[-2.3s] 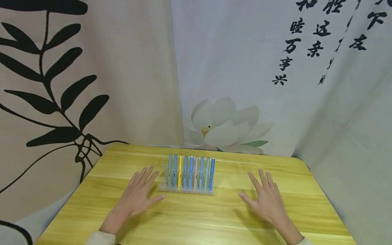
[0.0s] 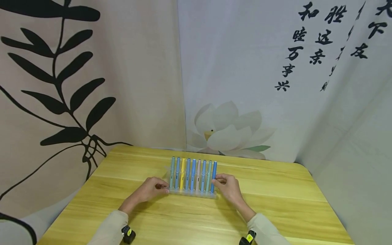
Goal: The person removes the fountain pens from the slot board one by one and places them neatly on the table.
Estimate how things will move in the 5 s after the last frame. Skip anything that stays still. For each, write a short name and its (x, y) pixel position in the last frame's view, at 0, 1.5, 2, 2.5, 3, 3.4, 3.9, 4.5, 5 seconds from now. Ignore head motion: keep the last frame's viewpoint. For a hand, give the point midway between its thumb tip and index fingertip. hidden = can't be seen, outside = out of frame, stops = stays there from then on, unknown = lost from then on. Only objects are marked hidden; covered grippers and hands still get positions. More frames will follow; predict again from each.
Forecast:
dark blue fountain pen: (214, 177) (234, 186) (239, 199) (241, 205) stops
right hand: (210, 179) (229, 185) (234, 195) (236, 201) (237, 201) (232, 187) (217, 179) (206, 179) (204, 181)

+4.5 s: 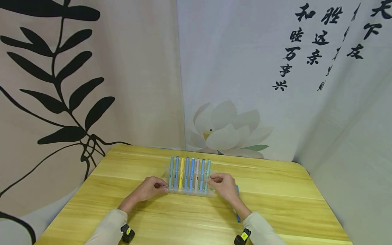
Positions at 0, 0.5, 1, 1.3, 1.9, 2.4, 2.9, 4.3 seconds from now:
mint green fountain pen: (208, 175) (208, 176) (208, 175) (209, 174) (216, 172) (227, 176) (240, 181) (249, 202)
right hand: (204, 178) (202, 180) (203, 180) (204, 177) (211, 174) (223, 177) (235, 182) (245, 202)

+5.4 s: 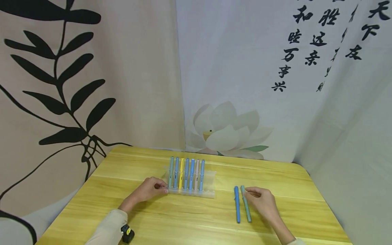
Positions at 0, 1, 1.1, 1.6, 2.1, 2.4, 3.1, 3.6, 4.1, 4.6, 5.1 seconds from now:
light blue fountain pen: (202, 176) (202, 176) (202, 176) (202, 176) (202, 176) (202, 176) (206, 172) (214, 172) (227, 175) (239, 181) (250, 189)
right hand: (240, 190) (210, 179) (208, 179) (199, 179) (197, 179) (197, 178) (202, 173) (209, 174) (223, 177) (235, 182) (245, 189)

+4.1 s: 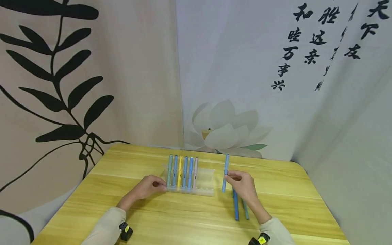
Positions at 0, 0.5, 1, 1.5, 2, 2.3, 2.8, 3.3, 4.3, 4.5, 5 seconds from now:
light blue fountain pen: (225, 174) (238, 180) (248, 187) (253, 197) (254, 201) (253, 202) (250, 202) stops
right hand: (221, 175) (234, 180) (243, 187) (249, 196) (250, 199) (249, 200) (250, 198) (239, 184) (206, 176) (201, 176) (192, 177)

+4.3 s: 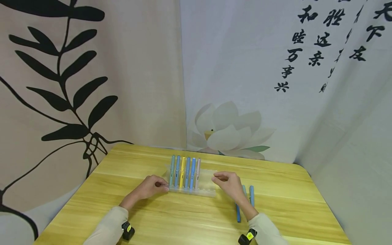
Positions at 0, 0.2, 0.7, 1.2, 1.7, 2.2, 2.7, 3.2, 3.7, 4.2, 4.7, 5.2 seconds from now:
pale pink fountain pen: (198, 174) (198, 174) (198, 174) (197, 175) (197, 174) (200, 171) (206, 170) (218, 172) (231, 174) (242, 178) (253, 185) (259, 191)
right hand: (209, 177) (204, 177) (195, 177) (192, 178) (192, 179) (194, 173) (201, 171) (212, 174) (225, 176) (237, 180) (248, 186) (255, 193)

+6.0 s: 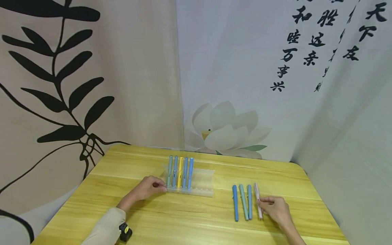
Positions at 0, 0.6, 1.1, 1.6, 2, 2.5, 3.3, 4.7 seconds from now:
right hand: (254, 201) (254, 202) (252, 193) (237, 182) (223, 177) (204, 177) (187, 176) (188, 172)

